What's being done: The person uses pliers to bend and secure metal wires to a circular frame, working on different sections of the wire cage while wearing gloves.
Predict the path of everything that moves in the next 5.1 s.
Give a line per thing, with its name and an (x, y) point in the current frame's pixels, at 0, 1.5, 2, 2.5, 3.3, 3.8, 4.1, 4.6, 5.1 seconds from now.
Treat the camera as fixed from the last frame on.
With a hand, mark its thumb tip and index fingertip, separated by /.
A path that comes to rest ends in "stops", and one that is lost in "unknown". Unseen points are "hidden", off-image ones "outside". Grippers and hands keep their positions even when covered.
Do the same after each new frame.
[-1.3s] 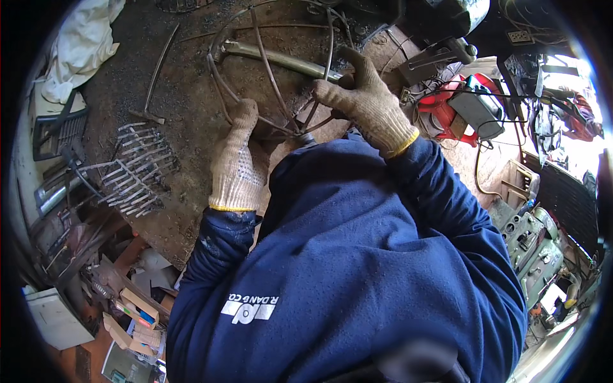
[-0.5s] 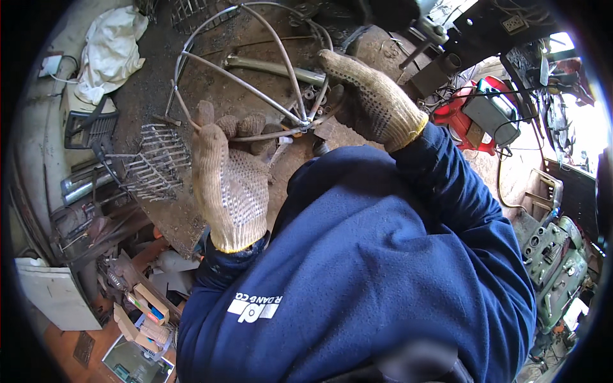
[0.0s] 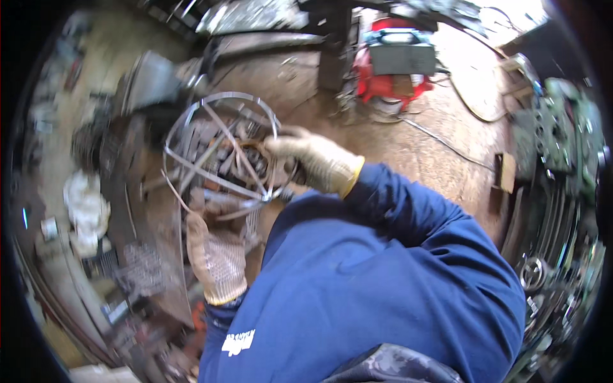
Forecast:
dome-shaped wire cage: (223, 155) (420, 43) (504, 79) (538, 101) (548, 63) (549, 54) (547, 47) (532, 26) (522, 2)
left hand: (185, 222)/(205, 198) (418, 54)/(438, 43) (487, 72)/(507, 65) (529, 98)/(535, 86) (539, 59)/(546, 52) (544, 53)/(548, 46) (542, 49)/(544, 39) (528, 28)/(527, 18) unknown
right hand: (267, 141)/(266, 138) (447, 57)/(449, 64) (523, 105)/(534, 88) (550, 117)/(546, 104) (551, 73)/(554, 66) (553, 64)/(553, 53) (551, 57)/(550, 45) (537, 31)/(534, 23) (525, 9)/(517, 1)

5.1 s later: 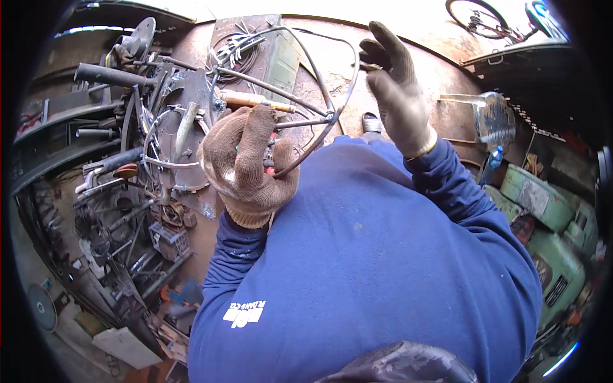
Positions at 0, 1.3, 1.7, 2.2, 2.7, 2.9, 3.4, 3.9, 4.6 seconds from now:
dome-shaped wire cage: (290, 96) (169, 151) (180, 129) (179, 130) (177, 128) (178, 125) (183, 122) (169, 126) (171, 125)
left hand: (284, 135)/(267, 107) (233, 154)/(179, 153) (235, 138)/(187, 122) (193, 144)/(161, 147) (208, 125)/(169, 128) (207, 118)/(168, 121) (213, 120)/(179, 124) (172, 119)/(135, 115) (188, 133)/(162, 144)
right hand: (366, 78)/(376, 29) (188, 104)/(189, 119) (203, 124)/(204, 97) (202, 112)/(205, 98) (189, 120)/(189, 105) (193, 112)/(199, 102) (203, 108)/(219, 98) (202, 120)/(212, 106) (186, 112)/(180, 88)

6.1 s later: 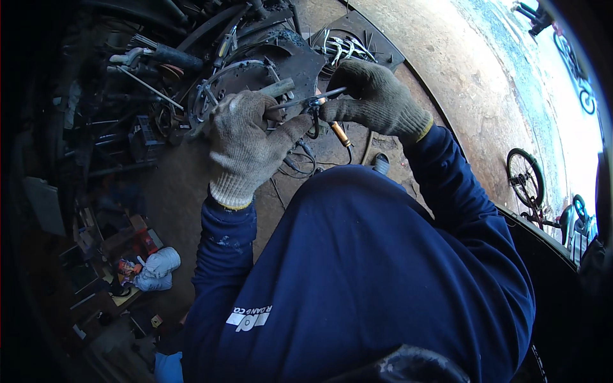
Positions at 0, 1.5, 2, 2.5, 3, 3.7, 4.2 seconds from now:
dome-shaped wire cage: (299, 104) (309, 132) (303, 110) (314, 111) (307, 85) (300, 59) (304, 54)
silver locking pliers: (352, 51) (352, 51) (352, 51) (347, 55) (374, 33) (398, 63) (401, 60)
left hand: (309, 122)/(275, 119) (320, 165)/(278, 127) (313, 140)/(280, 96) (333, 122)/(294, 87) (308, 113)/(279, 72) (300, 94)/(286, 54) (300, 85)/(318, 49)
right hand: (329, 117)/(327, 82) (369, 77)/(356, 80) (360, 66)/(375, 70) (359, 64)/(365, 64) (389, 48)/(378, 52) (414, 95)/(366, 79) (417, 86)/(373, 78)

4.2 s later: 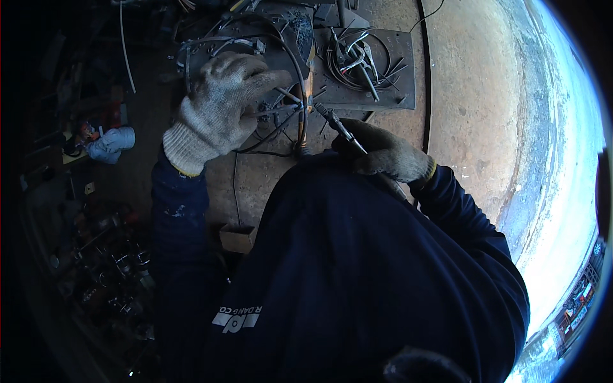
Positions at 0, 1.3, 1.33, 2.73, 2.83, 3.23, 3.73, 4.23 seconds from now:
dome-shaped wire cage: (251, 86) (253, 96) (253, 94) (232, 65) (235, 62) (236, 58) (227, 64) (227, 64)
silver locking pliers: (352, 141) (338, 131) (339, 130) (373, 108) (372, 106) (370, 93) (316, 73) (321, 81)
left hand: (247, 103)/(284, 77) (260, 91)/(298, 81) (261, 91)/(298, 80) (242, 59)/(270, 39) (246, 56)/(272, 36) (257, 55)/(275, 30) (336, 108)/(327, 84) (325, 95)/(330, 86)
right hand: (357, 169)/(336, 124) (346, 153)/(336, 118) (346, 150)/(337, 118) (368, 107)/(373, 121) (369, 108)/(373, 121) (368, 99)/(366, 101) (322, 107)/(316, 69) (335, 109)/(340, 62)

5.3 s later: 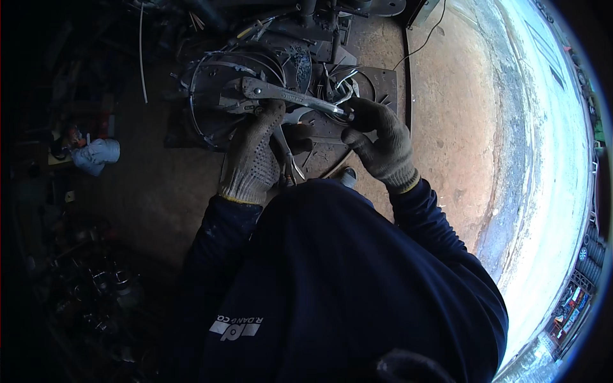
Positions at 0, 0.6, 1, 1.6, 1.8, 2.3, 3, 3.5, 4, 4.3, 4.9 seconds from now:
dome-shaped wire cage: (235, 91) (235, 91) (235, 91) (235, 91) (235, 91) (235, 91) (235, 91) (235, 98) (271, 98) (270, 102) (267, 106)
silver locking pliers: (276, 103) (274, 101) (282, 108) (277, 101) (278, 103) (277, 106) (326, 121) (335, 144) (337, 152) (334, 157) (329, 151)
left hand: (274, 102)/(291, 107) (273, 103)/(290, 108) (286, 110)/(297, 111) (281, 102)/(295, 106) (275, 103)/(290, 107) (280, 106)/(289, 105) (325, 153)/(322, 109) (292, 109)/(285, 75) (260, 108)/(278, 90) (260, 107)/(284, 93) (277, 133)/(281, 95)
right hand: (343, 129)/(348, 109) (337, 126)/(345, 111) (327, 142)/(332, 103) (343, 120)/(331, 133) (337, 130)/(340, 123) (338, 129)/(341, 139) (310, 162)/(334, 103) (341, 145)/(327, 152) (343, 174)/(320, 141) (342, 184)/(317, 140) (339, 174)/(312, 140)

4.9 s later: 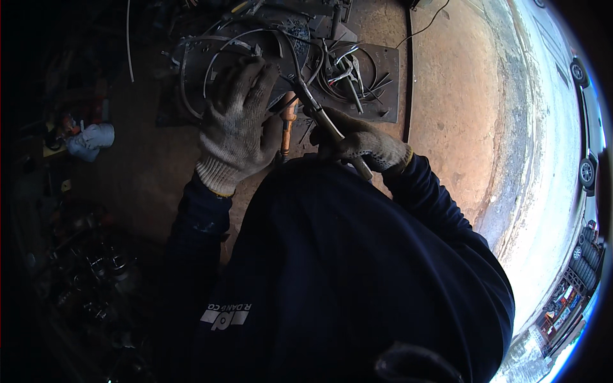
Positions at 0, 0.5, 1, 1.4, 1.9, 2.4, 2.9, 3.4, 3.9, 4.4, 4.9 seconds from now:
dome-shaped wire cage: (262, 77) (259, 74) (264, 73) (264, 76) (264, 75) (259, 75) (257, 74) (256, 74) (254, 75) stops
silver locking pliers: (329, 126) (331, 132) (328, 139) (327, 136) (328, 136) (327, 135) (324, 135) (325, 135) (327, 137) stops
left hand: (273, 107)/(278, 65) (256, 109)/(272, 67) (253, 111)/(271, 70) (252, 113)/(273, 74) (252, 116)/(272, 78) (250, 110)/(272, 77) (249, 107)/(273, 76) (256, 114)/(276, 79) (266, 117)/(279, 83) (264, 113)/(280, 86) (282, 124)/(280, 91)
right hand: (338, 151)/(310, 115) (344, 158)/(316, 118) (339, 166)/(313, 121) (337, 164)/(311, 119) (336, 166)/(312, 121) (334, 165)/(313, 122) (334, 166)/(312, 125) (336, 161)/(321, 136) (341, 171)/(325, 146) (338, 171)/(326, 146) (332, 171)/(325, 152)

